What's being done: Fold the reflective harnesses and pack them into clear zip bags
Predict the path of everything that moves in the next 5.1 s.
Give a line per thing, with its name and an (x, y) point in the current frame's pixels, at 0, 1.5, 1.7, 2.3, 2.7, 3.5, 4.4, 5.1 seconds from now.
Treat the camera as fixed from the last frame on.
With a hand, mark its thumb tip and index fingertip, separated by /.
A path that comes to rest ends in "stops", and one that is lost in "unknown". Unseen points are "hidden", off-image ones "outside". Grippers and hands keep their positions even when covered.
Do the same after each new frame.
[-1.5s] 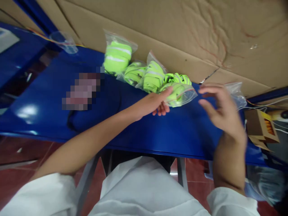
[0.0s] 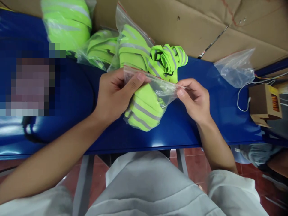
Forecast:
clear zip bag with folded neon harness: (146, 103) (151, 116) (151, 117) (155, 121) (153, 124) (162, 95) hidden (106, 30)
neon reflective harness with black buckle: (168, 61) (168, 61) (168, 61) (168, 61) (168, 61) (168, 61) (170, 62) (177, 103)
left hand: (146, 75)/(149, 79) (160, 92)/(162, 95) (161, 94)/(163, 97) (161, 96)/(161, 105) (158, 96)/(148, 109) (162, 108)/(160, 87) unknown
right hand: (178, 90)/(176, 91) (170, 102)/(171, 103) (169, 103)/(170, 103) (165, 106)/(168, 104) (160, 103)/(163, 104) (185, 80)/(180, 86) (154, 87)/(159, 62) (189, 77)/(182, 83)

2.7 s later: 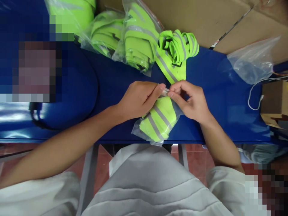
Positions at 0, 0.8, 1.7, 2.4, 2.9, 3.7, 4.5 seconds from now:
clear zip bag with folded neon harness: (158, 118) (169, 87) hidden (112, 6) stops
neon reflective harness with black buckle: (176, 52) (176, 52) (179, 52) (184, 97) (185, 86) (164, 95) (174, 92)
left hand: (166, 87)/(153, 101) (169, 101)/(167, 79) unknown
right hand: (167, 95)/(170, 96) (197, 70)/(189, 78) (160, 79)/(167, 51) (201, 67)/(191, 75) (224, 64)/(201, 64) (172, 98)/(170, 82) (198, 71)/(184, 78)

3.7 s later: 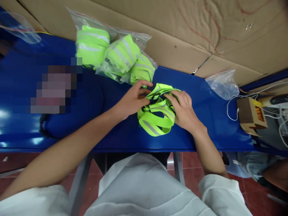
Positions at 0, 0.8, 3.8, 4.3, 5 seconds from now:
neon reflective harness with black buckle: (158, 108) (165, 105) hidden hidden (155, 131)
left hand: (151, 103)/(153, 88) (163, 109)/(173, 101) unknown
right hand: (165, 111)/(162, 98) (181, 91)/(172, 95) unknown

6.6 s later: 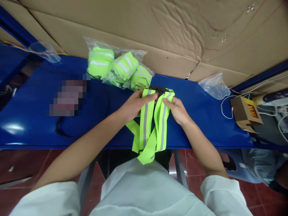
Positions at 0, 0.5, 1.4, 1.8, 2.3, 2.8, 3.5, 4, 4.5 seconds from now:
neon reflective harness with black buckle: (153, 121) (151, 121) (149, 126) (150, 125) (150, 124) (149, 126) (161, 121) (157, 120) (155, 122)
left hand: (159, 95)/(158, 93) (155, 90)/(155, 95) (161, 111)/(162, 103) (165, 120)/(167, 114) (161, 123)/(165, 118) (161, 123)/(162, 118) (169, 127)/(171, 122) (168, 130)/(170, 126) (163, 133)/(166, 127)
right hand: (162, 97)/(159, 99) (158, 100)/(157, 100) (160, 106)/(158, 95) (162, 99)/(162, 101) (162, 103)/(163, 93) (154, 115)/(153, 100) (163, 104)/(164, 108) (163, 100)/(164, 106) (161, 100)/(162, 106)

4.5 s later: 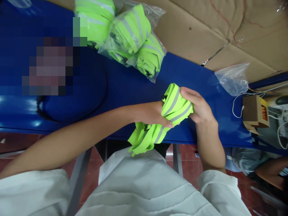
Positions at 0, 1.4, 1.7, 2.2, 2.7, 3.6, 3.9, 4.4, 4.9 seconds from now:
neon reflective harness with black buckle: (166, 115) (166, 117) (169, 115) (175, 113) (170, 114) (171, 113) (193, 91) (191, 83) (190, 79)
left hand: (174, 130)/(178, 123) (179, 118)/(178, 112) (182, 115)/(177, 107) (184, 124)/(182, 119) (179, 120)/(176, 119) (184, 118)/(183, 112) (185, 97)/(183, 99) (165, 82)/(157, 81) (168, 90)/(174, 87)
right hand: (178, 90)/(175, 96) (175, 92)/(175, 87) (181, 90)/(181, 83) (183, 90)/(183, 90) (188, 86)/(179, 93) (176, 95)/(180, 79) (206, 79)/(211, 70) (220, 74)/(211, 67) (213, 74)/(208, 72)

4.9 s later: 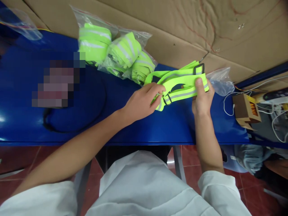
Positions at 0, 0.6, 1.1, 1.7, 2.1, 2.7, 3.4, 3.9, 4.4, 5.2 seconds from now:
neon reflective harness with black buckle: (178, 84) (183, 87) (186, 84) (179, 84) (179, 85) (183, 84) (193, 86) (171, 99) (168, 105) (166, 108)
left hand: (160, 95)/(165, 92) (164, 99)/(157, 102) (162, 101)/(166, 86) (163, 97)/(156, 98) (159, 102)/(164, 107) (164, 104)/(158, 73) (163, 83)/(169, 83) (176, 112)/(169, 65) (173, 119)/(169, 111) (167, 120)/(170, 117)
right hand: (196, 79)/(193, 77) (198, 84)/(203, 72) (204, 85)/(200, 76) (204, 82)/(195, 79) (203, 83)/(192, 76) (212, 77)/(194, 73) (222, 71)/(204, 68) (174, 104)/(185, 83) (174, 102)/(176, 86) (176, 90)/(168, 95)

